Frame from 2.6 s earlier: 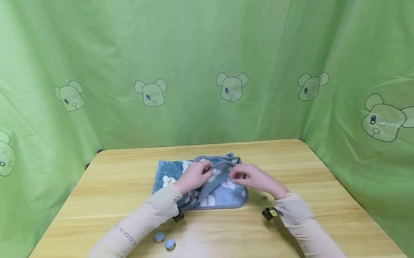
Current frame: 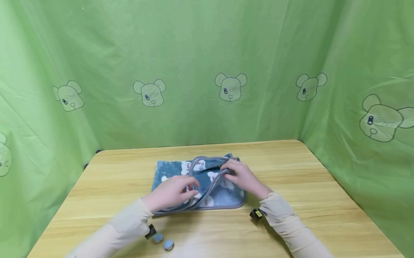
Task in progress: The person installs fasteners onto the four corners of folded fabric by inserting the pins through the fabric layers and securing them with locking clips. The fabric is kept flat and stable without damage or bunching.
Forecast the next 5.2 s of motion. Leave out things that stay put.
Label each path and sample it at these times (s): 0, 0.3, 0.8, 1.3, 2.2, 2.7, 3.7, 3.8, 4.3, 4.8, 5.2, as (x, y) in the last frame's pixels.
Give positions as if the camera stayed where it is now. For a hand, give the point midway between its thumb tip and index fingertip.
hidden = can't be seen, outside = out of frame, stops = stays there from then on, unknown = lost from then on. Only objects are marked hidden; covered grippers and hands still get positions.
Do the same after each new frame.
round blue fastener cap: (169, 245) (169, 245) (169, 245) (169, 244) (174, 231) (183, 196) (210, 158) (211, 158) (218, 163) stops
left hand: (209, 189) (197, 201) (187, 235) (185, 246) (187, 234) (196, 198) (223, 156) (224, 156) (230, 160) stops

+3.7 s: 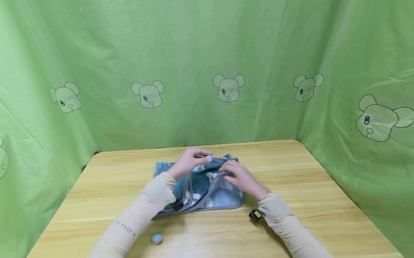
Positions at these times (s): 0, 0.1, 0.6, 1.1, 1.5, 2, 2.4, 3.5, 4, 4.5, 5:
round blue fastener cap: (208, 158) (210, 159) (217, 163) (216, 163) (216, 163) (216, 163) (216, 163) (219, 166) hidden hidden hidden
left hand: (222, 157) (223, 157) (228, 160) (228, 161) (228, 161) (228, 161) (228, 162) (229, 162) (229, 171) (230, 170) (215, 165)
right hand: (230, 173) (230, 173) (230, 173) (230, 173) (230, 173) (230, 173) (230, 173) (231, 171) (232, 170) (232, 170) (251, 159)

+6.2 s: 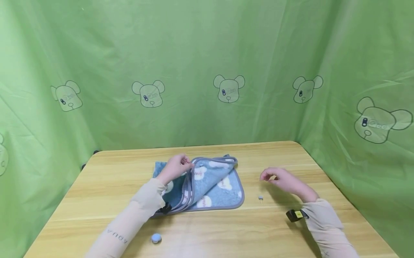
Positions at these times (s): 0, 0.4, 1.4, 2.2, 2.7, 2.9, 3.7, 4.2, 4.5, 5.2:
small fastener pin: (261, 198) (261, 198) hidden (263, 198) (262, 196) (262, 197) (243, 191) (232, 188) (229, 185) hidden
left hand: (202, 164) (213, 175) (234, 204) (234, 206) (233, 204) (232, 203) (227, 185) (225, 182) (227, 181) (232, 186)
right hand: (274, 180) (270, 194) (271, 195) (273, 198) (271, 199) (271, 198) (251, 191) (240, 187) (237, 184) (237, 179)

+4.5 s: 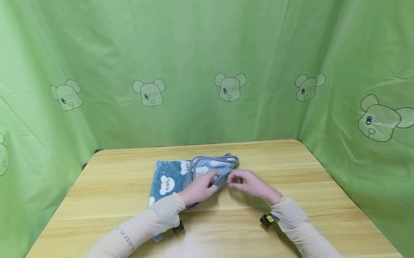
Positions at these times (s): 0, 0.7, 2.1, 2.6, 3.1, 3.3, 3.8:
round blue fastener cap: (158, 238) (158, 238) (158, 238) (159, 237) (160, 236) (163, 233) (186, 206)
left hand: (229, 180) (233, 185) (189, 205) (175, 236) (173, 239) (176, 235) (200, 209)

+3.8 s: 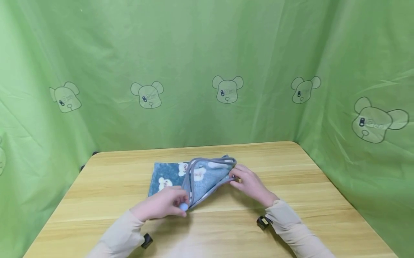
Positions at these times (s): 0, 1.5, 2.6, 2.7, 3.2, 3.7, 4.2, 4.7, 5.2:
round blue fastener cap: (184, 207) (220, 167) (223, 172) (224, 173) (226, 174) (226, 178) (226, 178) (227, 184) (232, 196)
left hand: (197, 210) (232, 165) (235, 170) (235, 172) (233, 167) (207, 146) (173, 149) (165, 163) (167, 167)
right hand: (239, 179) (240, 179) (240, 179) (239, 179) (240, 178) (241, 179) (241, 181) (243, 186) (249, 198)

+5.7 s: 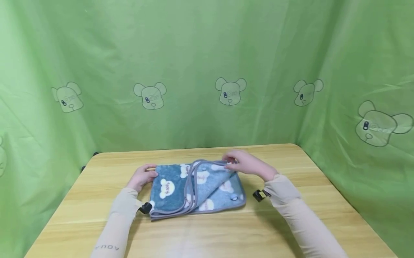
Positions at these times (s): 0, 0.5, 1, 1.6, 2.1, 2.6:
right hand: (233, 165) (210, 160) (208, 161) (213, 162) (240, 179) (249, 203)

